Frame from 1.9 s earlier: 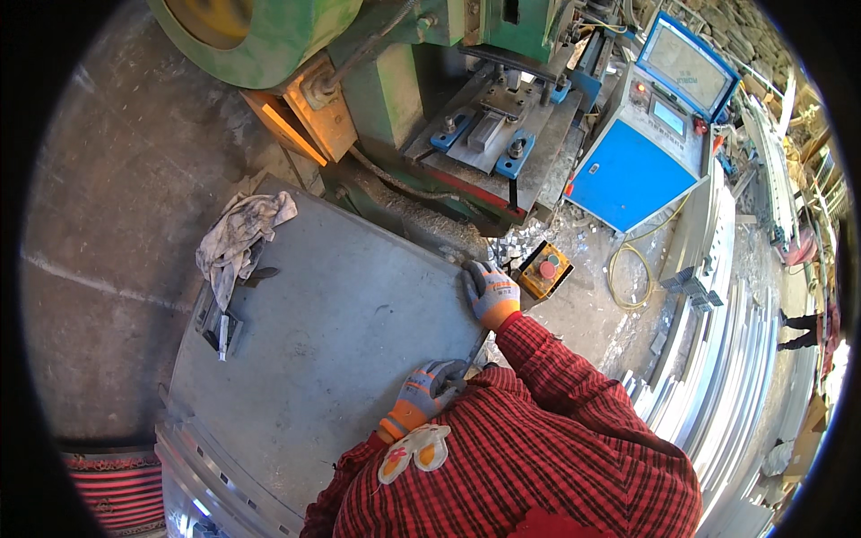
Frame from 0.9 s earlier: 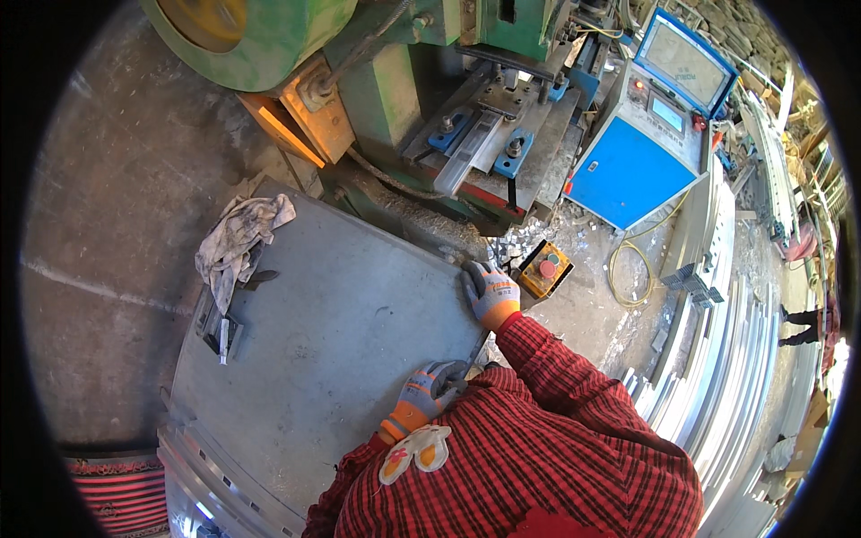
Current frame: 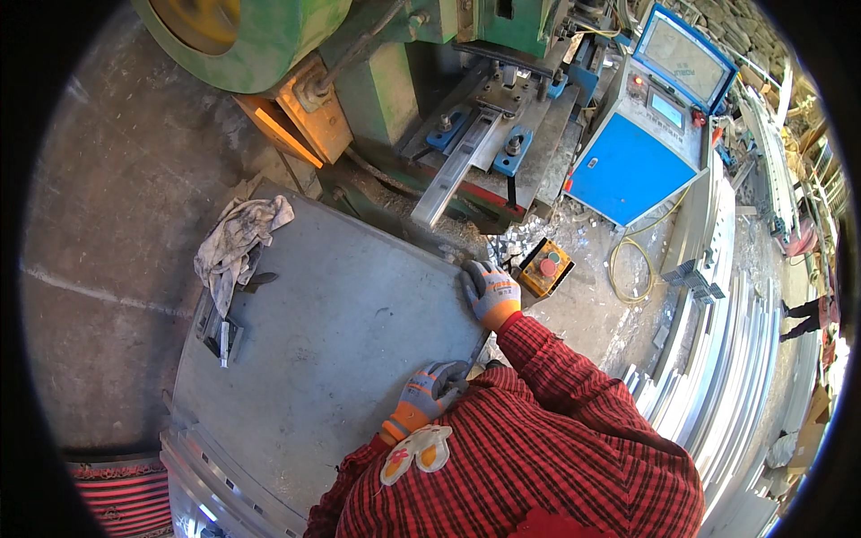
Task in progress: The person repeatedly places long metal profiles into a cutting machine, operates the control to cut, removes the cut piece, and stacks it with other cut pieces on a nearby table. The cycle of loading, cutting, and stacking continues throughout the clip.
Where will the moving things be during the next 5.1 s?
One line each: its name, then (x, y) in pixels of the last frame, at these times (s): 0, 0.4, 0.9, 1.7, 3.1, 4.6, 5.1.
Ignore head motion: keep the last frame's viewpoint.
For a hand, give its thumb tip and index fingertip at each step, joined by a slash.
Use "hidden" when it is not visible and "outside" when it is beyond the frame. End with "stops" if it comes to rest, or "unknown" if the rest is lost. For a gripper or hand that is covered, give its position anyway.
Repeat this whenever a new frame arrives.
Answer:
rectangular metal tube with punched holes: (459, 161) (459, 161) (463, 144) (363, 269) (253, 533) (277, 512) outside
rectangular metal tube with punched holes: hidden hidden hidden hidden (249, 513) (272, 496) outside
left hand: (459, 390)/(460, 365) (456, 390)/(454, 366) (450, 217)/(422, 178) (356, 397)/(326, 370) (324, 537)/outside (341, 485)/(303, 515) outside
right hand: (463, 280)/(467, 267) (465, 280)/(467, 266) (461, 286)/(466, 269) (464, 282)/(471, 267) (388, 334)/(378, 328) (376, 375)/(370, 379) (321, 450)/(318, 447)

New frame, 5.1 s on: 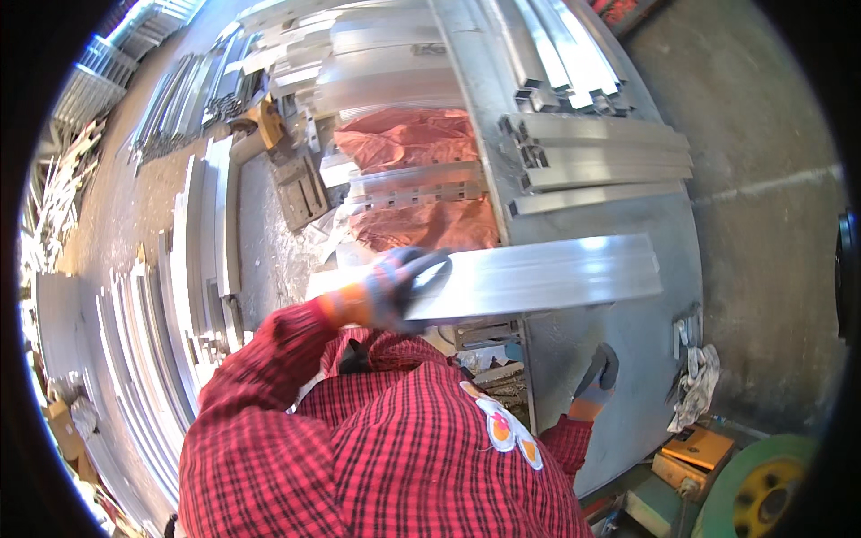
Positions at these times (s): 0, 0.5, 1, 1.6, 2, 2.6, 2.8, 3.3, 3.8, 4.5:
rectangular metal tube with punched holes: (504, 293) (300, 244) (399, 167) (410, 175) (403, 191) (403, 191) (403, 191) (403, 191) (403, 191) hidden
rectangular metal tube with punched holes: (504, 262) (289, 223) (397, 155) (408, 161) (401, 175) (401, 175) (401, 175) (401, 175) (401, 175) hidden
long silver rectangular metal tube: (599, 198) (599, 198) (599, 198) (599, 198) (599, 198) (599, 198) (599, 198) (631, 219) (654, 264) (644, 203)
left hand: (422, 330)/(444, 252) (281, 306)/(272, 250) (394, 202)/(401, 168) (423, 207)/(410, 176) (426, 264)/(416, 243) (434, 239)/(421, 217) (516, 235)/(518, 202) (555, 247)/(539, 226) (588, 267)/(575, 275) (593, 221)/(590, 200)
right hand: (603, 357)/(602, 348) (551, 292)/(569, 279) (558, 321)/(578, 311) (552, 307)/(575, 298) (544, 293)/(567, 283) (585, 376)/(596, 364) (574, 421)/(584, 411) (567, 419)/(579, 410) (572, 421)/(582, 416) (561, 415)/(575, 407)

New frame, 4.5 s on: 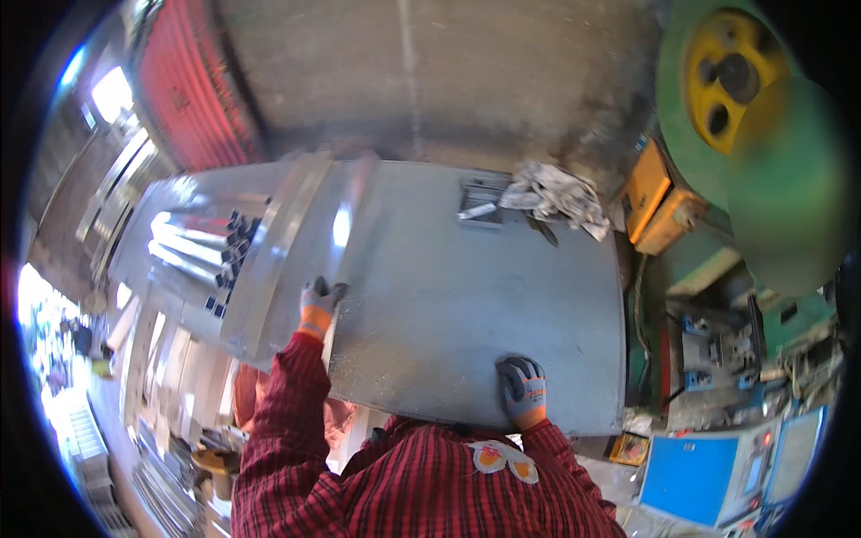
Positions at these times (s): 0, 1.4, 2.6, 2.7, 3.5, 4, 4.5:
long silver rectangular metal tube: (344, 226) (562, 302) (675, 354) (674, 358) (672, 350) (674, 346) (683, 349)
left hand: (340, 287)/(327, 279) (501, 293)/(499, 300) (579, 368)/(600, 327) (574, 370)/(590, 326) (571, 344)/(584, 322) (571, 339)/(585, 320) (598, 349)/(609, 324)
right hand: (505, 383)/(503, 366) (614, 351)/(616, 336) (639, 350)/(639, 350) (634, 352)/(634, 353) (641, 342)/(638, 345) (640, 340)/(636, 342) (600, 401)/(620, 396)

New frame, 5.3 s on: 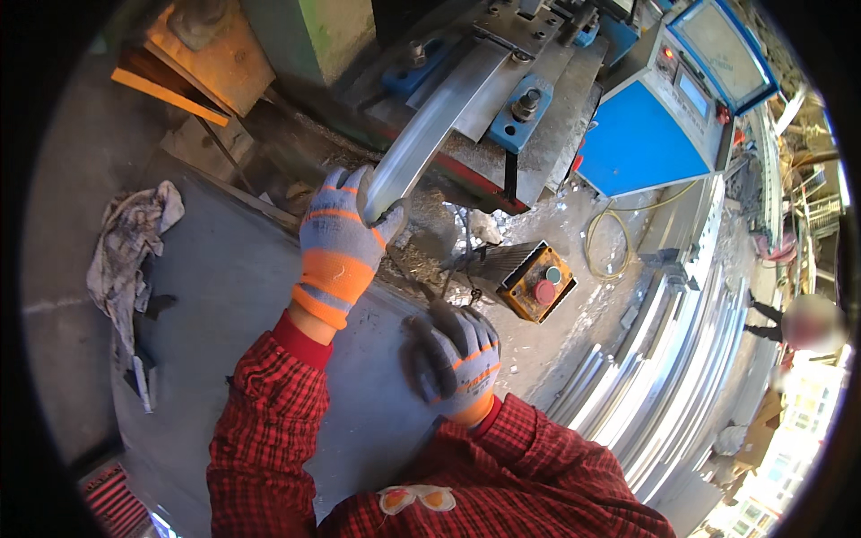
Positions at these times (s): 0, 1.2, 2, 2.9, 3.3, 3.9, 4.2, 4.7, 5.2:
long silver rectangular metal tube: (444, 108) (448, 92) (685, 153) stops
left hand: (386, 211)/(364, 170) (449, 154)/(413, 116) (428, 437)/(420, 408) (427, 433)/(425, 410) (424, 434)/(425, 413) (417, 431)/(416, 412) (416, 429)/(416, 411) (410, 443)/(415, 426) (418, 447)/(426, 431)
right hand: (420, 353)/(416, 320) (421, 363)/(416, 326) (562, 259)/(569, 251) (554, 269)/(556, 259) (466, 313)/(467, 296) (543, 242)/(547, 240) (528, 241)/(527, 242) (514, 276)/(529, 261) (439, 313)/(438, 286)

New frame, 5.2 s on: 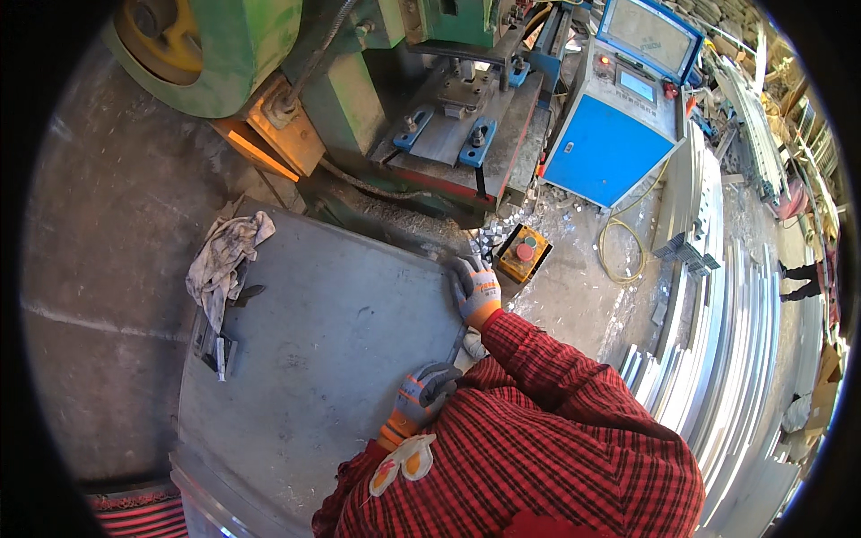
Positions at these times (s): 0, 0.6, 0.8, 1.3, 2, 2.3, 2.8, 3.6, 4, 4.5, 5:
long silver rectangular metal tube: (456, 112) (456, 112) (456, 112) (456, 112) (456, 112) (456, 112) (456, 112) (456, 112) (423, 149) stops
left hand: (450, 390)/(454, 374) (449, 388)/(455, 373) (450, 388)/(456, 373) (450, 389)/(456, 374) (450, 390)/(455, 373) (450, 388)/(455, 373) (450, 388)/(454, 374) (441, 376)/(442, 357) (420, 219)/(390, 187) (420, 221)/(385, 200) (415, 225)/(379, 207)

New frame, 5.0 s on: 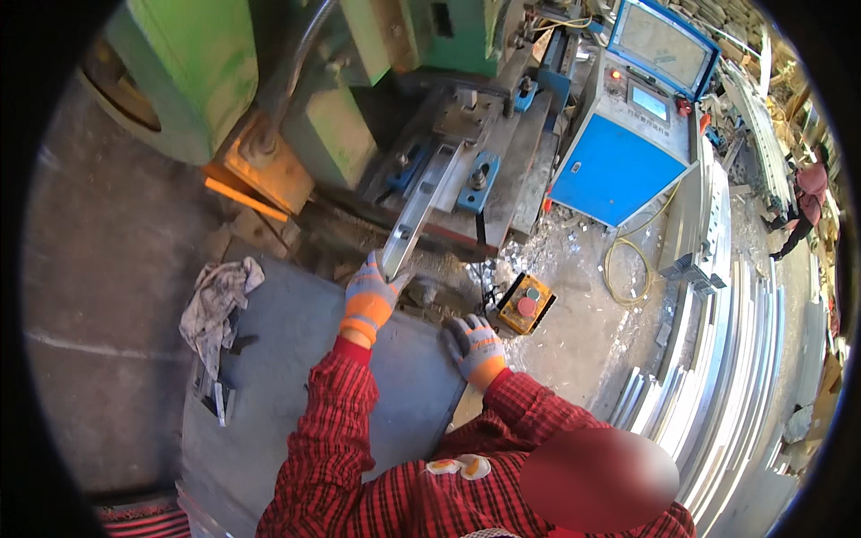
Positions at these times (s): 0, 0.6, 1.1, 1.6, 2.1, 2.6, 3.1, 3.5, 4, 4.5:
long silver rectangular metal tube: (420, 207) (416, 222) (354, 369) (276, 493) outside outside stops
left hand: (410, 277)/(372, 254) (402, 312)/(363, 288) (354, 479)/(324, 462) (352, 528)/(331, 527) outside outside outside outside outside outside
right hand: (444, 340)/(448, 323) (447, 342)/(449, 324) (454, 335)/(456, 322) (450, 297)/(446, 281) (351, 411)/(339, 403) unknown

